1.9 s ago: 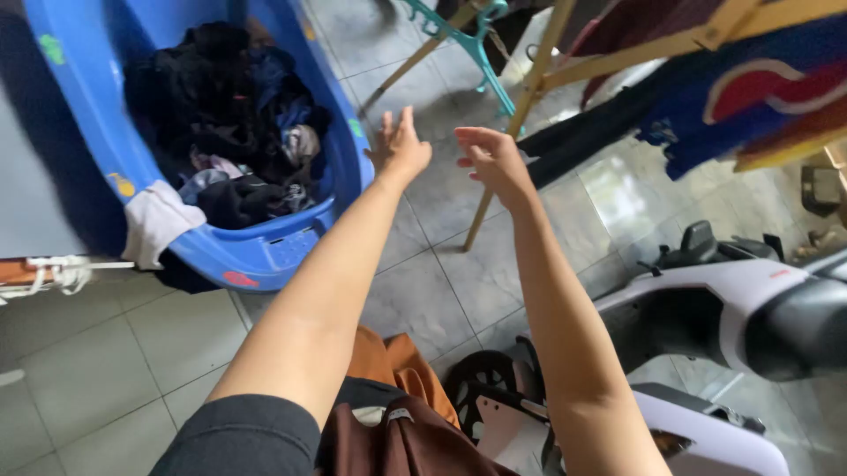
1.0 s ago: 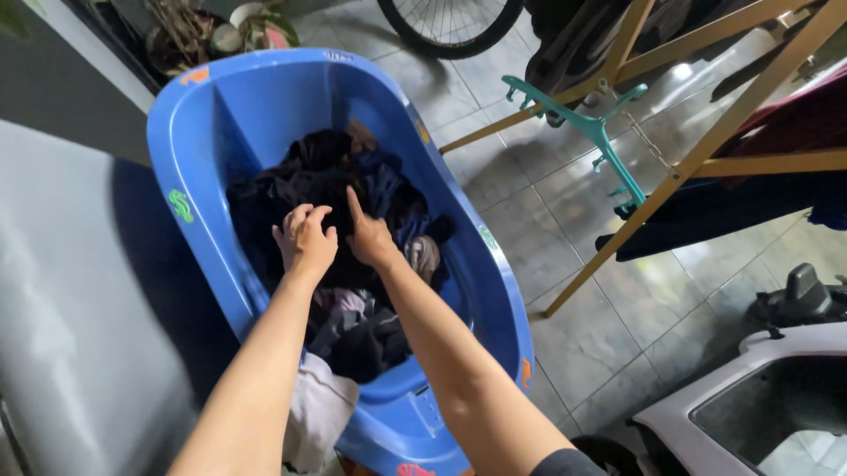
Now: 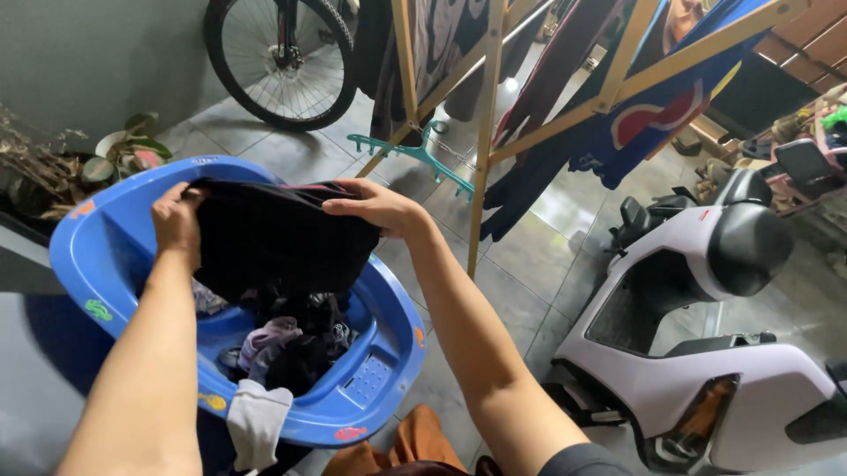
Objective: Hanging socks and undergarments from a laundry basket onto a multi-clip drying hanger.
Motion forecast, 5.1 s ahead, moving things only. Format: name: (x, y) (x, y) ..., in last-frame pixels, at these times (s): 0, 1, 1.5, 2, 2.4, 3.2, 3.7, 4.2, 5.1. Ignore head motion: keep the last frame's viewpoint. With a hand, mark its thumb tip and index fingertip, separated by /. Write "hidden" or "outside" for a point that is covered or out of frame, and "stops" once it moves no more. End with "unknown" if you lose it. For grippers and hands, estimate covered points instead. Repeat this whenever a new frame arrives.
teal multi-clip hanger: (421, 153) (421, 153) (421, 153) (433, 140) (418, 151) (386, 121) (432, 110) (463, 149) (502, 179)
black underwear with red waistband stripe: (281, 238) (358, 245) (339, 268) (354, 223) (370, 205) (356, 232) (322, 254) (404, 256) (450, 238)
left hand: (199, 190)/(205, 182) (314, 277)/(287, 216) (353, 230)/(353, 234) (351, 158)/(352, 169) (385, 154)/(379, 159) (369, 195)/(369, 198) (351, 197)/(346, 220) (443, 188)/(444, 199) (465, 179)/(452, 178)
right hand: (325, 206)/(314, 196) (328, 177)/(318, 125) (375, 208)/(370, 208) (439, 153)/(437, 156) (423, 143)/(433, 145) (420, 97)/(417, 101) (482, 45)/(474, 44) (521, 82)/(508, 70) (485, 167)/(480, 158)

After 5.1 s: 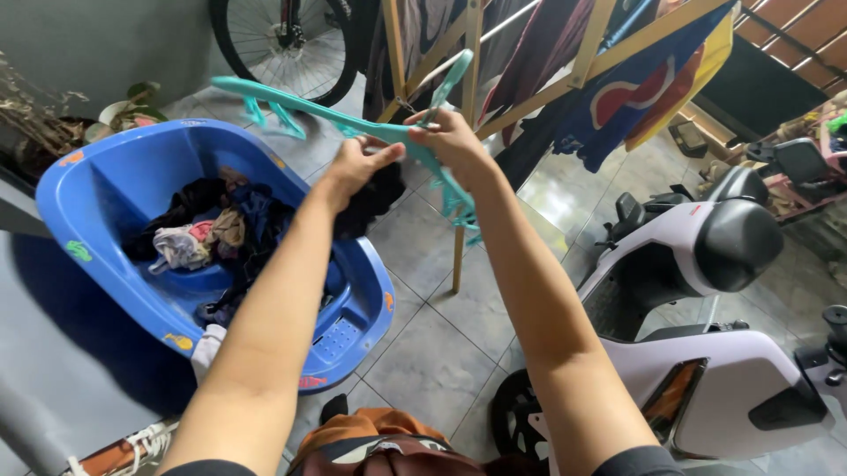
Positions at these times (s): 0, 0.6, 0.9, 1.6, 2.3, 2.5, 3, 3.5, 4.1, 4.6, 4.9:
teal multi-clip hanger: (413, 139) (422, 169) (401, 178) (360, 222) (347, 217) (367, 208) (441, 197) (437, 198) (481, 175) (459, 185) (408, 213)
black underwear with red waistband stripe: (371, 198) (346, 207) (345, 224) (310, 240) (281, 206) (289, 201) (304, 174) (291, 167) (302, 168) (236, 161) (182, 201)
left hand: (391, 143)/(388, 144) (336, 145)/(335, 133) (321, 129)/(326, 138) (288, 160)/(289, 135) (223, 102)/(232, 99) (277, 112)/(269, 94) (274, 141)/(273, 125) (281, 177)/(232, 106) (141, 155)/(132, 143) outside outside
right hand: (410, 130)/(409, 123) (433, 158)/(425, 164) (408, 168)/(410, 184) (301, 119)/(295, 111) (292, 156)/(270, 94) (299, 138)/(312, 137) (346, 96)/(374, 100) (338, 97)/(365, 97) (411, 93)/(429, 94) (388, 124)/(399, 123) (310, 142)/(328, 147)

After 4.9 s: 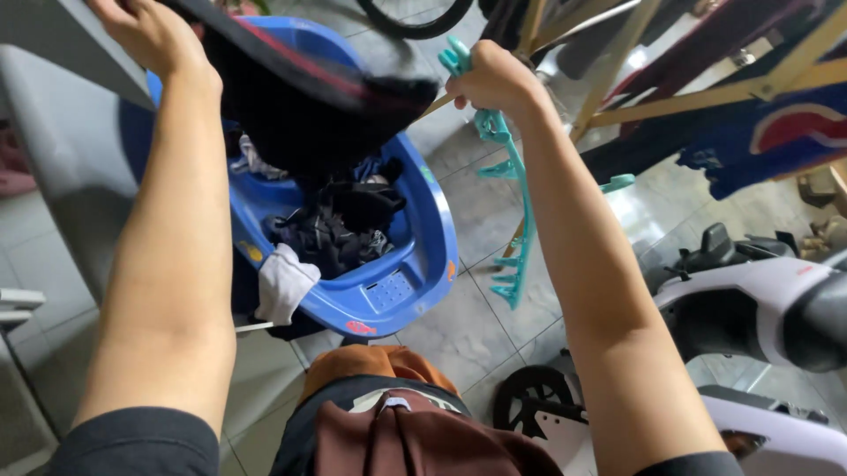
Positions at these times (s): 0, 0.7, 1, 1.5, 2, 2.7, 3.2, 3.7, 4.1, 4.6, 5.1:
teal multi-clip hanger: (524, 192) (514, 169) (546, 158) (503, 161) (459, 162) (508, 157) (478, 171) (517, 151) (547, 146) (622, 184) (594, 161)
black underwear with red waistband stripe: (304, 106) (331, 134) (357, 114) (321, 151) (266, 156) stops
blue underwear: (378, 145) (378, 145) (378, 145) (378, 145) (378, 145) (378, 145) (370, 112) (349, 63) (420, 90) (470, 29) outside
left hand: outside (330, 41)/(317, 40) (366, 3)/(352, 9) (248, 57)/(244, 34) (407, 136)/(406, 109) (383, 144)/(378, 129) (357, 112)/(361, 105) outside/(344, 8) (415, 105)/(440, 102) outside outside
right hand: (450, 88)/(465, 99) (413, 51)/(447, 40) (372, 88)/(393, 40) (358, 78)/(397, 47) (393, 104)/(406, 88) (393, 115)/(403, 89) (411, 96)/(415, 95) (431, 48)/(442, 48) (464, 25)/(471, 18) (540, 90)/(545, 74) outside

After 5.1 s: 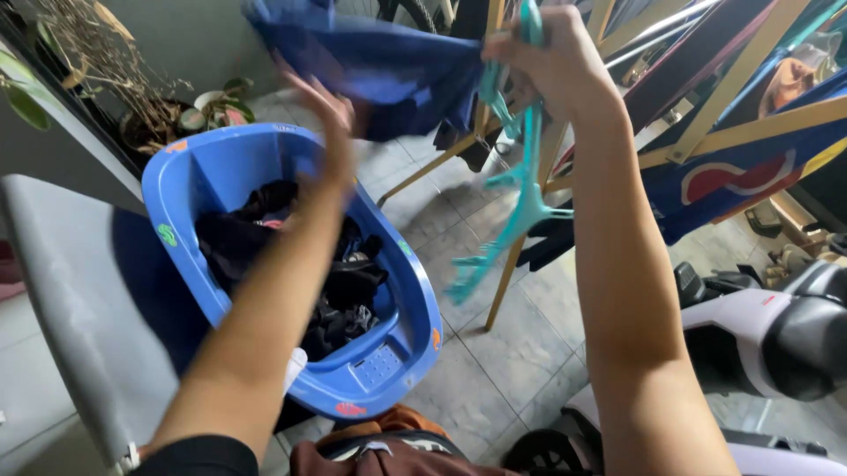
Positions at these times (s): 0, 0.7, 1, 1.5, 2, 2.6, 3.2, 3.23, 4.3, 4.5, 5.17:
teal multi-clip hanger: (528, 205) (531, 210) (513, 224) (469, 238) (477, 228) (473, 219) (439, 199) (439, 196) (484, 169) (483, 164) (462, 169)
blue underwear: (384, 73) (430, 167) (420, 180) (428, 159) (422, 198) (380, 213) (404, 179) (404, 179) (396, 185) (402, 189) (360, 199)
left hand: (309, 94)/(292, 70) (409, 207)/(411, 205) (407, 118)/(427, 117) (424, 119)/(431, 117) (433, 155)/(443, 147) (389, 146)/(389, 132) (435, 101)/(435, 104) (436, 100)/(436, 103) (421, 141)/(431, 102) (429, 149)/(421, 92) (394, 129)/(380, 102)
right hand: (487, 50)/(497, 54) (477, 102)/(497, 109) (478, 101)/(484, 87) (480, 67)/(481, 72) (468, 86)/(478, 85) (443, 103)/(456, 102) (445, 88)/(456, 93) (444, 88)/(454, 92) (446, 130)/(423, 90) (428, 114)/(398, 51) (397, 148)/(381, 104)

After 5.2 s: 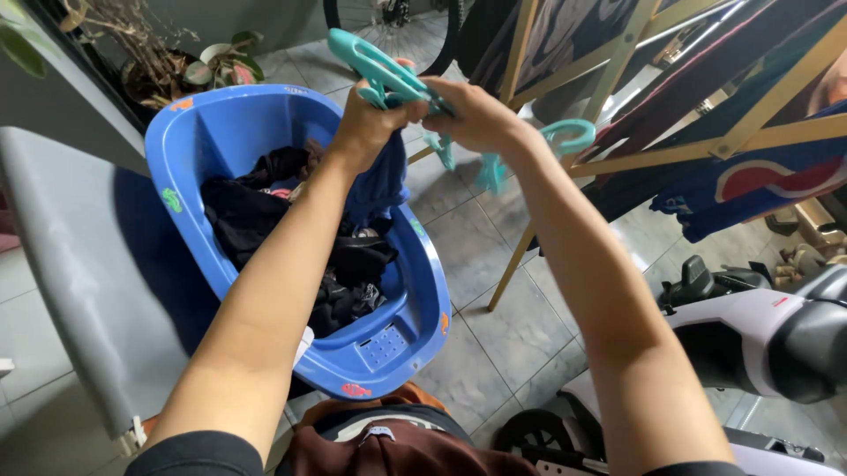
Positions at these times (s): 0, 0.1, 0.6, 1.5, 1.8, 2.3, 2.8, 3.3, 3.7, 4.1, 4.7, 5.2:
teal multi-clip hanger: (492, 156) (516, 135) (559, 128) (607, 148) (641, 131) (581, 148) (539, 168) (565, 151) (589, 158) (602, 135) (579, 141) (597, 145)
blue underwear: (380, 178) (374, 184) (396, 194) (421, 168) (428, 148) (443, 128) (406, 78) (460, 60) (462, 89) (477, 74) (433, 106) (445, 91)
blue underwear: hidden hidden hidden hidden hidden (409, 182) (465, 157) (492, 139) (489, 176) (444, 184) (468, 176) (480, 178)
left hand: (425, 108)/(411, 76) (425, 129)/(410, 101) (424, 136)/(422, 116) (363, 236)/(360, 231) (364, 254)/(358, 251) (447, 117)/(456, 113) (401, 91)/(392, 78) (481, 157)/(452, 142) (469, 156)/(477, 146) (463, 140)/(474, 121) (487, 122)/(467, 82) (501, 126)/(504, 121)
right hand: (425, 128)/(412, 79) (444, 131)/(422, 89) (444, 131)/(440, 103) (485, 150)/(502, 135) (509, 121)/(525, 110) (498, 88)/(505, 102) (476, 56)/(497, 69) (514, 27)/(526, 52) (534, 58)/(555, 75) (528, 97)/(539, 93) (510, 114)/(525, 95) (520, 118)/(528, 95)

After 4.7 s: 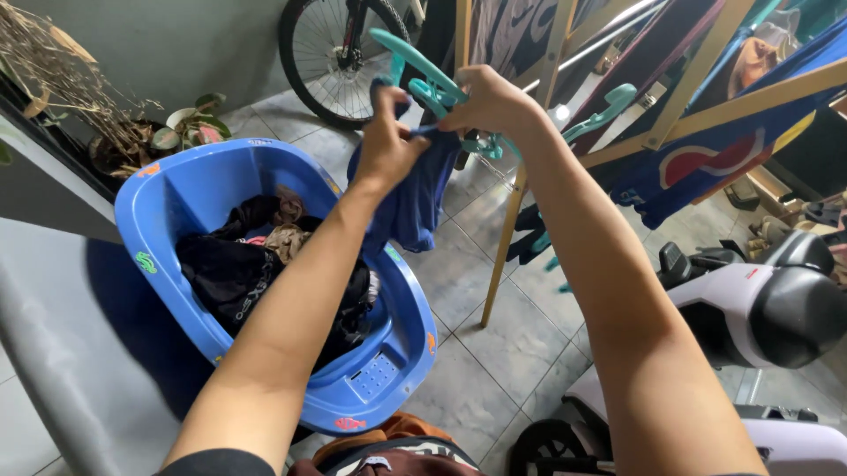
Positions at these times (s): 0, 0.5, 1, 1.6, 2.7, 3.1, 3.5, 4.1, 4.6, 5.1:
teal multi-clip hanger: (510, 143) (525, 144) (588, 126) (594, 126) (529, 174) (520, 164) (520, 173) (502, 165) (485, 175) (525, 204)
blue underwear: (371, 132) (378, 117) (377, 159) (378, 145) (385, 99) (372, 135) (362, 166) (373, 141) (368, 138) (446, 94)
blue underwear: (417, 192) (428, 192) (409, 193) (410, 199) (407, 185) (409, 178) (415, 172) (406, 159) (395, 161) (474, 148)
beige underwear: (286, 241) (286, 241) (286, 241) (286, 241) (286, 241) (286, 241) (286, 241) (286, 241) (322, 191) (447, 200)
left hand: (425, 139)/(400, 106) (438, 141)/(441, 136) (441, 110)/(436, 101) (437, 138)/(438, 124) (433, 133)/(427, 100) (422, 139)/(416, 107) (373, 258)/(370, 255) (284, 263)/(282, 257) (343, 165)/(352, 127) (454, 147)/(479, 120)
right hand: (443, 129)/(454, 110) (451, 130)/(456, 109) (469, 142)/(480, 114) (463, 107)/(465, 93) (438, 141)/(442, 98) (443, 115)/(448, 109) (449, 109)/(459, 107) (436, 105)/(432, 86) (416, 109)/(422, 40) (467, 107)/(466, 119)

